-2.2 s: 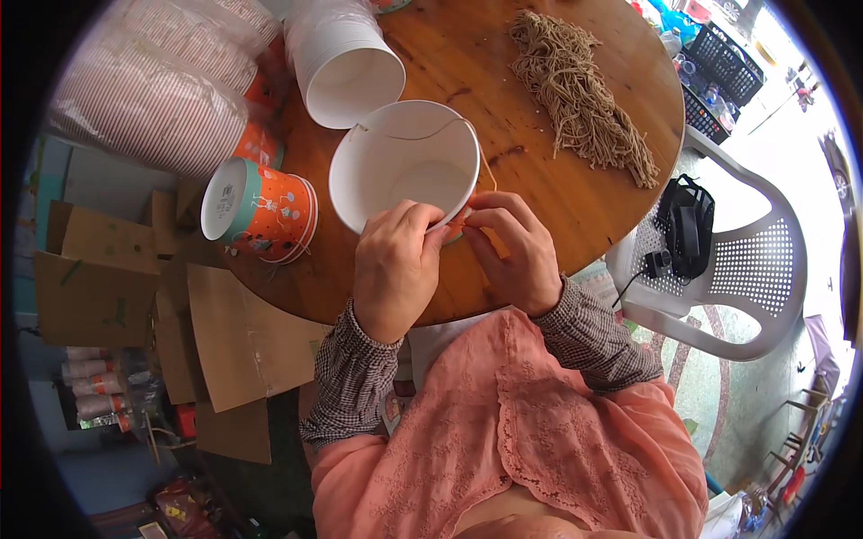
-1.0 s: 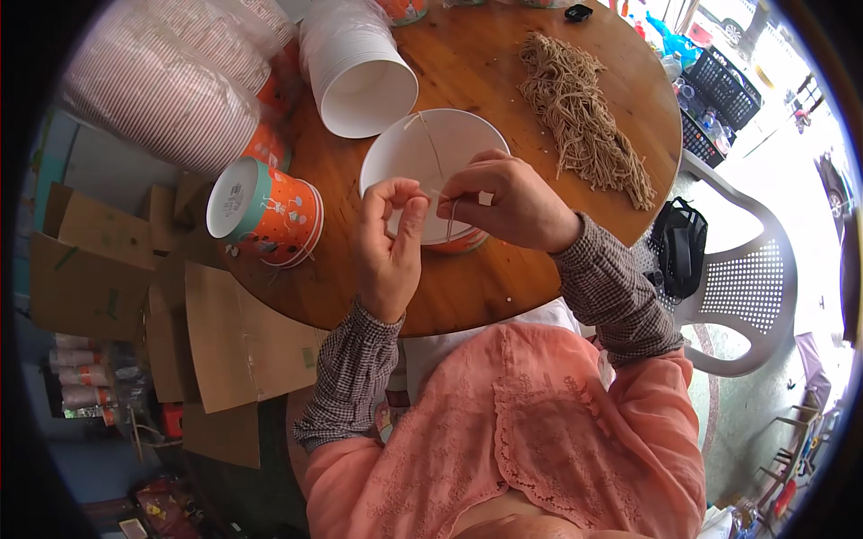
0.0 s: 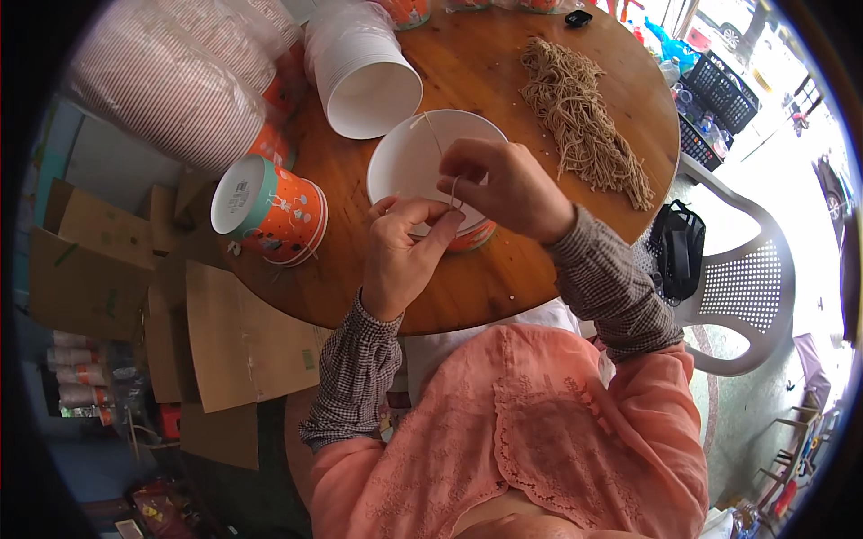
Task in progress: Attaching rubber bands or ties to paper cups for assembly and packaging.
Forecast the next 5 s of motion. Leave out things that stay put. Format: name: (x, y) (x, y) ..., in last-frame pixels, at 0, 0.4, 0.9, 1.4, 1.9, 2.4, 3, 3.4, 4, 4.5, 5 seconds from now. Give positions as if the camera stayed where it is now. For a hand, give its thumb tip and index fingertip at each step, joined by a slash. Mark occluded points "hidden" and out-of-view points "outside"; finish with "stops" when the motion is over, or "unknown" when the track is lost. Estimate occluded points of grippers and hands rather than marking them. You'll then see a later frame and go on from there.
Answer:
orange paper bucket with white inside: (434, 175) (435, 177) (437, 176) (436, 171) (440, 176) (451, 176) (454, 177) (457, 178) (447, 180) (452, 175) (464, 178)
piece of tan twine: (445, 167) (431, 171) (452, 180) (443, 154) (447, 172) (463, 172) (464, 170) (460, 172) (459, 181) (463, 181) (483, 156)
left hand: (459, 217)/(454, 218) (443, 206)/(452, 216) (449, 217)/(443, 220) (427, 214)/(439, 209) (430, 213)/(442, 206) (432, 210)/(431, 203) (440, 214)/(446, 209) (436, 211)/(449, 205) (450, 231)/(446, 224) (459, 252)/(453, 247) (464, 209)/(456, 198)
right hand: (455, 183)/(455, 168) (480, 216)/(477, 189) (493, 184)/(498, 176) (455, 227)/(447, 216) (454, 218)/(447, 201) (461, 220)/(461, 212) (465, 213)/(462, 200) (457, 221)/(452, 206) (472, 197)/(472, 190) (479, 186)/(479, 181) (477, 184)/(475, 178)

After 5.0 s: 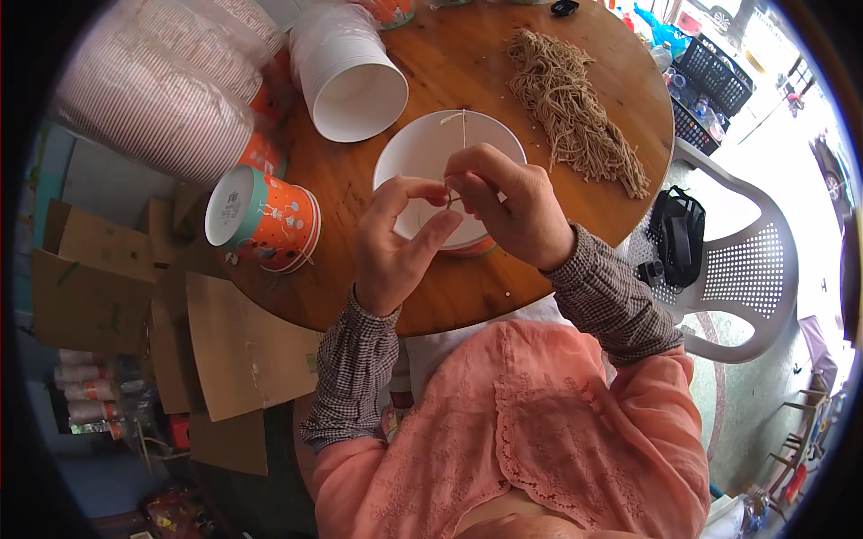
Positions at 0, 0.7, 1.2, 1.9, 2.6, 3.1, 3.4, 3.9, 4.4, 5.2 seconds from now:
orange paper bucket with white inside: (448, 178) (450, 183) (451, 173) (439, 174) (249, 206) (258, 191) stops
piece of tan twine: (461, 155) (527, 139) (518, 177) (409, 206) (292, 228) (292, 228) hidden hidden hidden hidden
left hand: (449, 209)/(440, 198) (443, 244)/(434, 242) (446, 229)/(434, 228) (381, 185)/(371, 179) (241, 262)/(245, 257) (271, 254)/(249, 244) (295, 246)/(284, 234) (336, 131)/(302, 120) (315, 152)/(298, 150) (326, 152)/(319, 157)
right hand: (459, 183)/(458, 177) (529, 98)/(532, 89) (526, 156)/(522, 153) (505, 252)/(493, 233) (514, 219)/(502, 207) (480, 117)/(475, 107) (544, 88)/(545, 84) (525, 91)/(527, 88) (401, 94)/(411, 87) (399, 106)/(407, 99)

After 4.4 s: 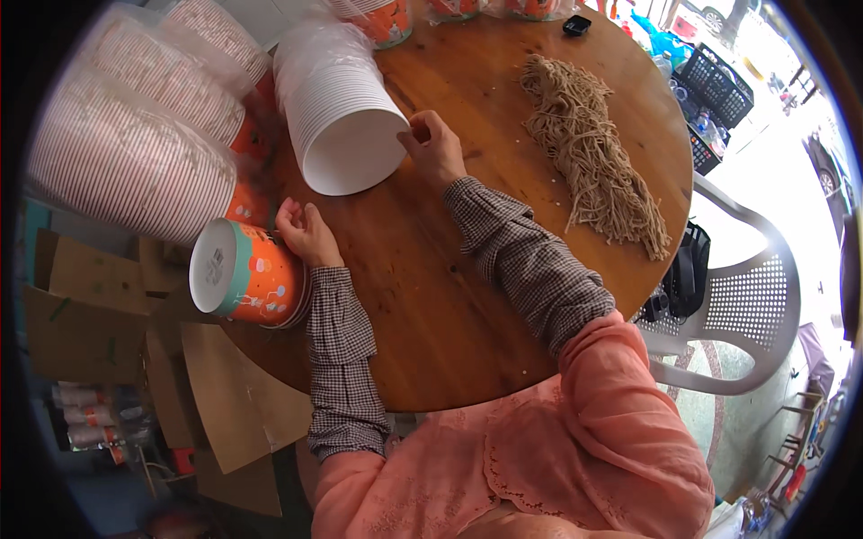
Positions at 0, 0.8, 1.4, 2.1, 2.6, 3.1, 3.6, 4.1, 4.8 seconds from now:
orange paper bucket with white inside: (355, 151) (352, 158) (388, 177) (454, 194) (552, 157) stops
piece of tan twine: hidden hidden hidden (504, 172) (529, 332) (567, 291) (579, 290) (580, 294) (589, 287)
left hand: (310, 199)/(291, 197) (322, 200)/(315, 203) (359, 224)/(341, 217) (454, 262)/(435, 242) (506, 295)/(525, 291) (481, 323)/(488, 329) (498, 322)/(494, 326) (487, 317)/(501, 341) (527, 315)/(517, 315)
right hand: (405, 135)/(416, 126) (404, 151)/(412, 142) (556, 116)/(558, 116) (514, 153)/(511, 150) (557, 259)/(544, 255) (623, 261)/(615, 254) (518, 337)/(514, 320) (533, 333)/(530, 328) (541, 317)/(544, 310)

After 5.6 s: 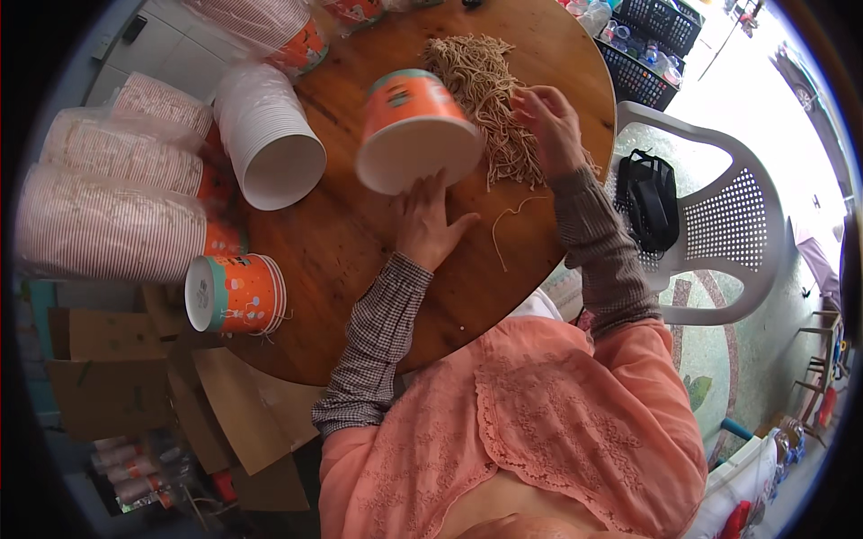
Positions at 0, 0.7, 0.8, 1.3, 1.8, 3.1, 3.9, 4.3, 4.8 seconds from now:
orange paper bucket with white inside: (417, 132) (326, 233) (326, 235) (357, 217) (360, 217) (353, 227) (331, 218) (344, 210) (357, 201)
piece of tan twine: (508, 212) (477, 206) (477, 207) (479, 202) (482, 202) (484, 201) (445, 241) (447, 231) (428, 257)
left hand: (473, 215)/(443, 166) (378, 260)/(374, 254) (383, 262)/(375, 258) (411, 276)/(401, 268) (412, 277)/(404, 271) (411, 265)/(403, 253) (390, 274)/(393, 263) (409, 269)/(403, 263) (399, 262)/(402, 262)
right hand: (524, 97)/(518, 96) (399, 262)/(398, 265) (403, 261)/(401, 265) (412, 269)/(418, 268) (423, 268)/(427, 267) (428, 263)/(425, 256) (422, 289)/(415, 279) (420, 271)/(414, 264) (433, 267)/(433, 253)

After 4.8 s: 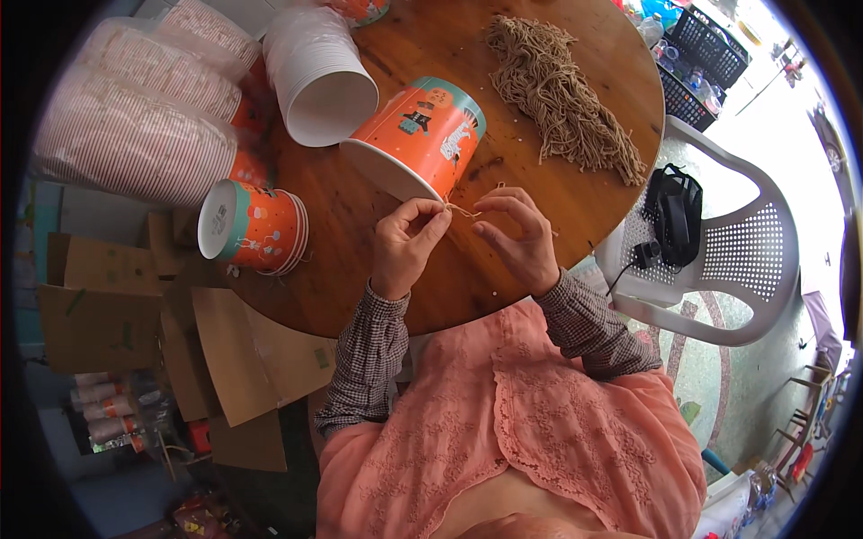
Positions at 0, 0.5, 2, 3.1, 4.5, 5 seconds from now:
piece of tan twine: (477, 212) (472, 211) (454, 206) (449, 206) (488, 228) (494, 222)
right hand: (481, 223)/(484, 208) (480, 212)/(483, 205) (460, 216)/(459, 204) (462, 214)/(460, 201) (460, 225)/(455, 207) (464, 214)/(462, 198)

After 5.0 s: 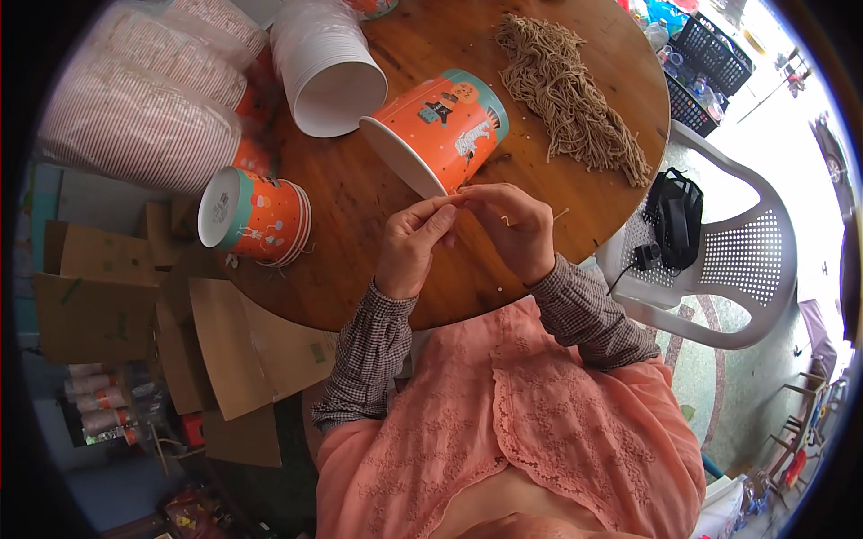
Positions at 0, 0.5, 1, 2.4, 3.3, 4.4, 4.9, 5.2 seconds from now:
orange paper bucket with white inside: (436, 133) (431, 130) (435, 132) (458, 193) (470, 254) (422, 187) (441, 202) (441, 202)
piece of tan twine: (502, 217) (464, 200) (468, 201) (481, 141) (494, 165) (476, 148) (477, 198) (529, 202)
left hand: (449, 205)/(464, 198) (453, 206)/(456, 198) (451, 210)/(451, 203) (409, 152)/(422, 125) (494, 153)/(489, 151) (376, 127)/(369, 119) (488, 256)/(512, 246) (519, 267)/(515, 261)
right hand: (472, 208)/(470, 193) (477, 197)/(472, 193) (488, 195)/(487, 196) (523, 138)/(519, 135) (470, 110)/(468, 90) (615, 137)/(581, 135) (562, 168)/(545, 174) (603, 196)/(588, 194)

